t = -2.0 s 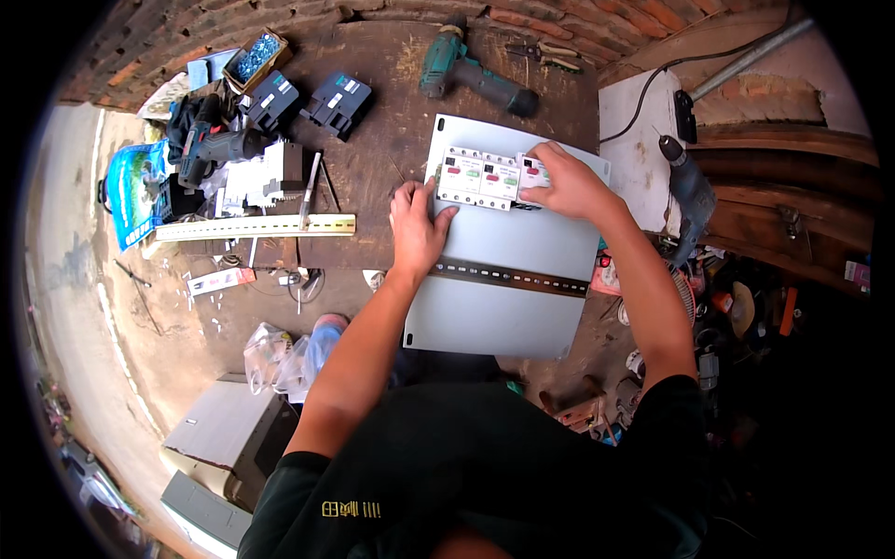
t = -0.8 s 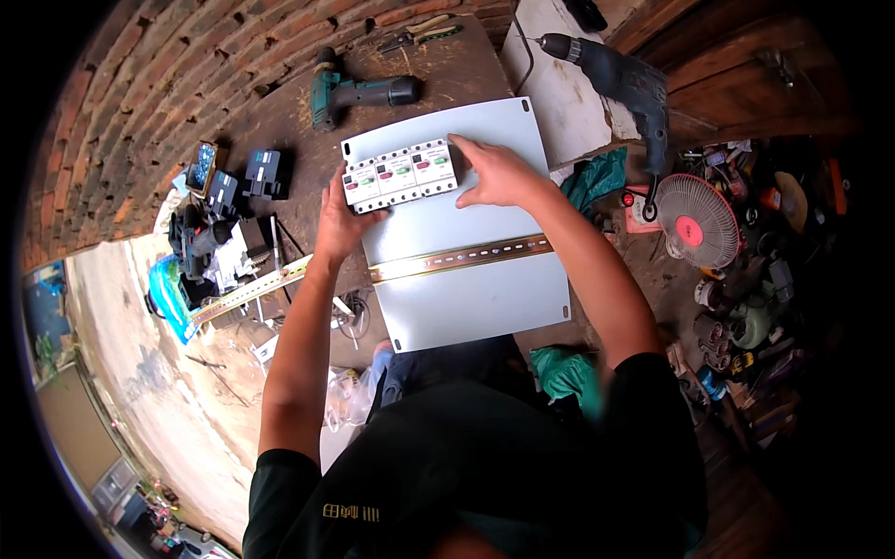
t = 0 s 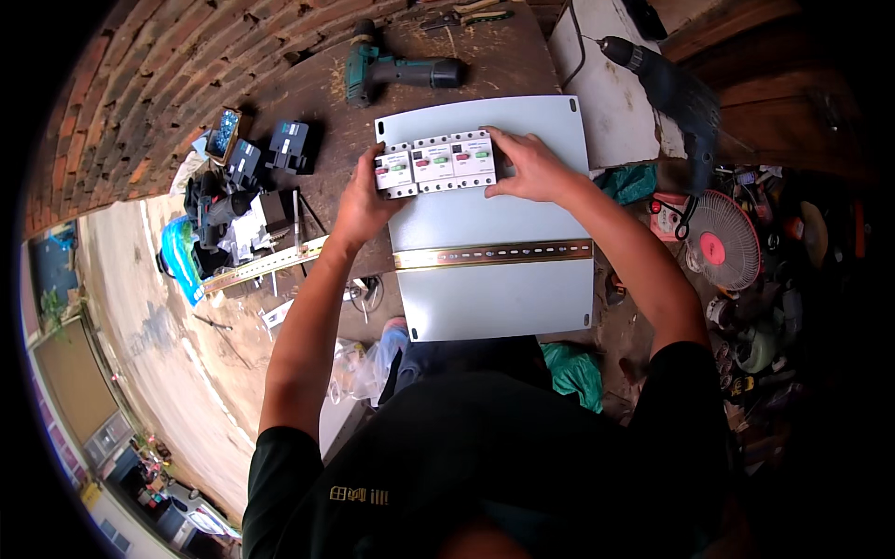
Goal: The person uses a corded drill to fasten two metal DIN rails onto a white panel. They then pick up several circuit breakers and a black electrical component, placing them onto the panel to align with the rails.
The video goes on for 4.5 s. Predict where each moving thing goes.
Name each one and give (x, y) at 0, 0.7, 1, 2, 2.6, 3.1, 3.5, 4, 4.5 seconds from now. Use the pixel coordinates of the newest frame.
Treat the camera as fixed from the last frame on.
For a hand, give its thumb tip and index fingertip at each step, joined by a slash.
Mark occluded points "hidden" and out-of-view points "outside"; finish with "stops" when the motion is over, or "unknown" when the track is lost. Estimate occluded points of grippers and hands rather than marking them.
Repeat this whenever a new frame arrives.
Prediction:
white circuit breaker: (473, 159) (476, 162) (472, 159) (436, 161) (473, 159) stops
black contactor block: (291, 145) (291, 145) (291, 145) (291, 145) (291, 145) (291, 145) (291, 145) (291, 145) (310, 130)
left hand: (410, 200)/(383, 147) (428, 209)/(376, 153) (430, 204)/(382, 156) (449, 197)/(400, 164) (441, 202)/(398, 170) (438, 205)/(399, 174) (432, 205)/(397, 178) (412, 215)/(374, 185) (333, 143)/(280, 120)
right hand: (493, 192)/(487, 126) (504, 190)/(494, 131) (501, 196)/(496, 126) (458, 193)/(447, 137) (508, 191)/(496, 131) (502, 198)/(493, 130) (488, 193)/(487, 133) (512, 177)/(510, 114) (472, 224)/(483, 188)

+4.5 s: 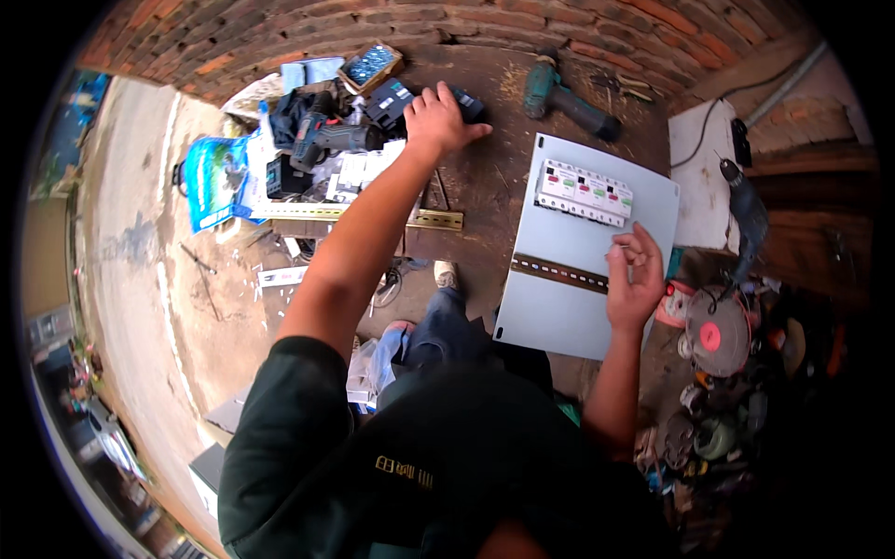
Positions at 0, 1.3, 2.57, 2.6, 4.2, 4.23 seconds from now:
black contactor block: (463, 108) (549, 295) (539, 266) stops
left hand: (484, 130)/(438, 82) (532, 329)/(521, 252) (538, 303)/(539, 299) (538, 303)/(539, 299) (300, 183)/(280, 160) (298, 182)/(277, 160)
right hand: (616, 250)/(633, 226) (541, 328)/(562, 270) (543, 293)/(554, 245) (543, 294)/(553, 247) (541, 281)/(562, 249) (541, 280)/(561, 249)

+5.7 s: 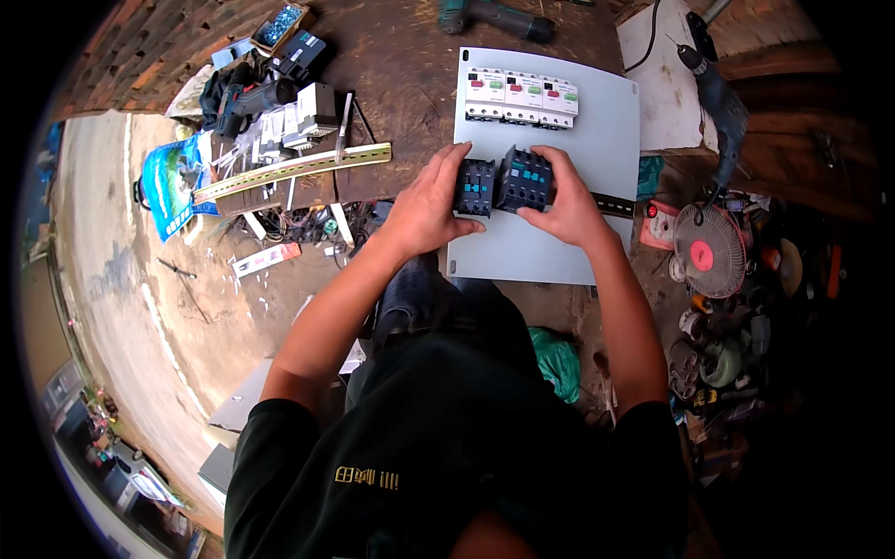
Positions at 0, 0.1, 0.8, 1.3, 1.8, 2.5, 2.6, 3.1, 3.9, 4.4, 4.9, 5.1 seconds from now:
black contactor block: (526, 180) (514, 183) (507, 190) (516, 191) (516, 191) (516, 191) (516, 191) (511, 192) stops
black contactor block: (299, 53) (299, 53) (299, 53) (320, 55) (356, 31) (577, 227) (598, 203) (546, 195) stops
left hand: (476, 224)/(466, 144) (476, 223)/(465, 147) (480, 219)/(470, 146) (332, 66)/(307, 32) (352, 60)/outside (538, 254)/(566, 159) (522, 233)/(543, 141) (503, 221)/(508, 160) (440, 218)/(406, 174) (461, 221)/(451, 193) (469, 203)/(453, 187) (471, 202)/(455, 189)
right hand: (525, 213)/(536, 153) (518, 212)/(519, 153) (510, 220)/(517, 160) (548, 232)/(572, 202) (551, 224)/(566, 199) (565, 255)/(596, 178) (585, 235)/(609, 172) (547, 227)/(553, 169) (603, 227)/(626, 204) (617, 225)/(631, 209) (608, 220)/(617, 206) (604, 217)/(613, 204)

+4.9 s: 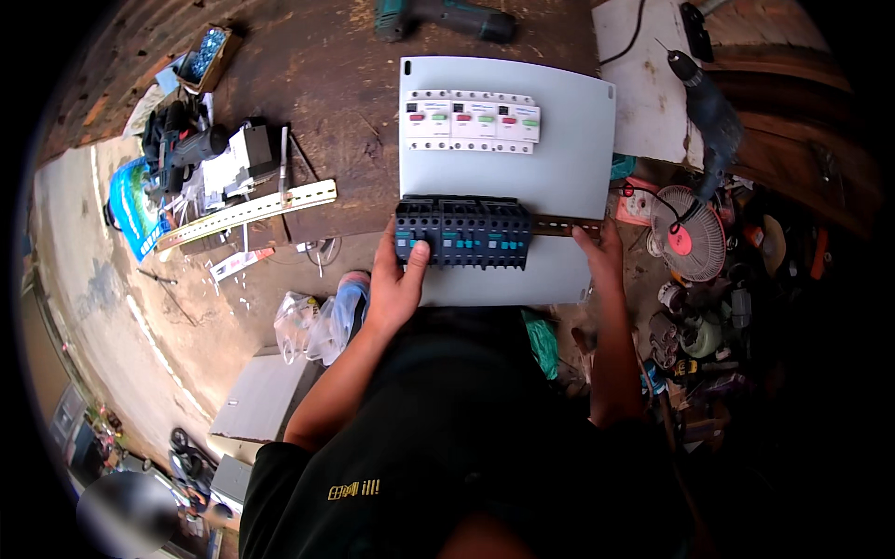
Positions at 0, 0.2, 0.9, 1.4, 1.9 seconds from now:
white metal mounting panel: (503, 184) (505, 185) (479, 192) stops
left hand: (421, 243)/(406, 217) (424, 240)/(408, 218) (369, 357)/(354, 353) (350, 364)/(354, 362) (347, 372)/(348, 368)
right hand: (576, 230)/(586, 212) (572, 226)/(583, 210) (621, 181)/(631, 171) (453, 191)/(455, 190) (250, 300)/(242, 282)

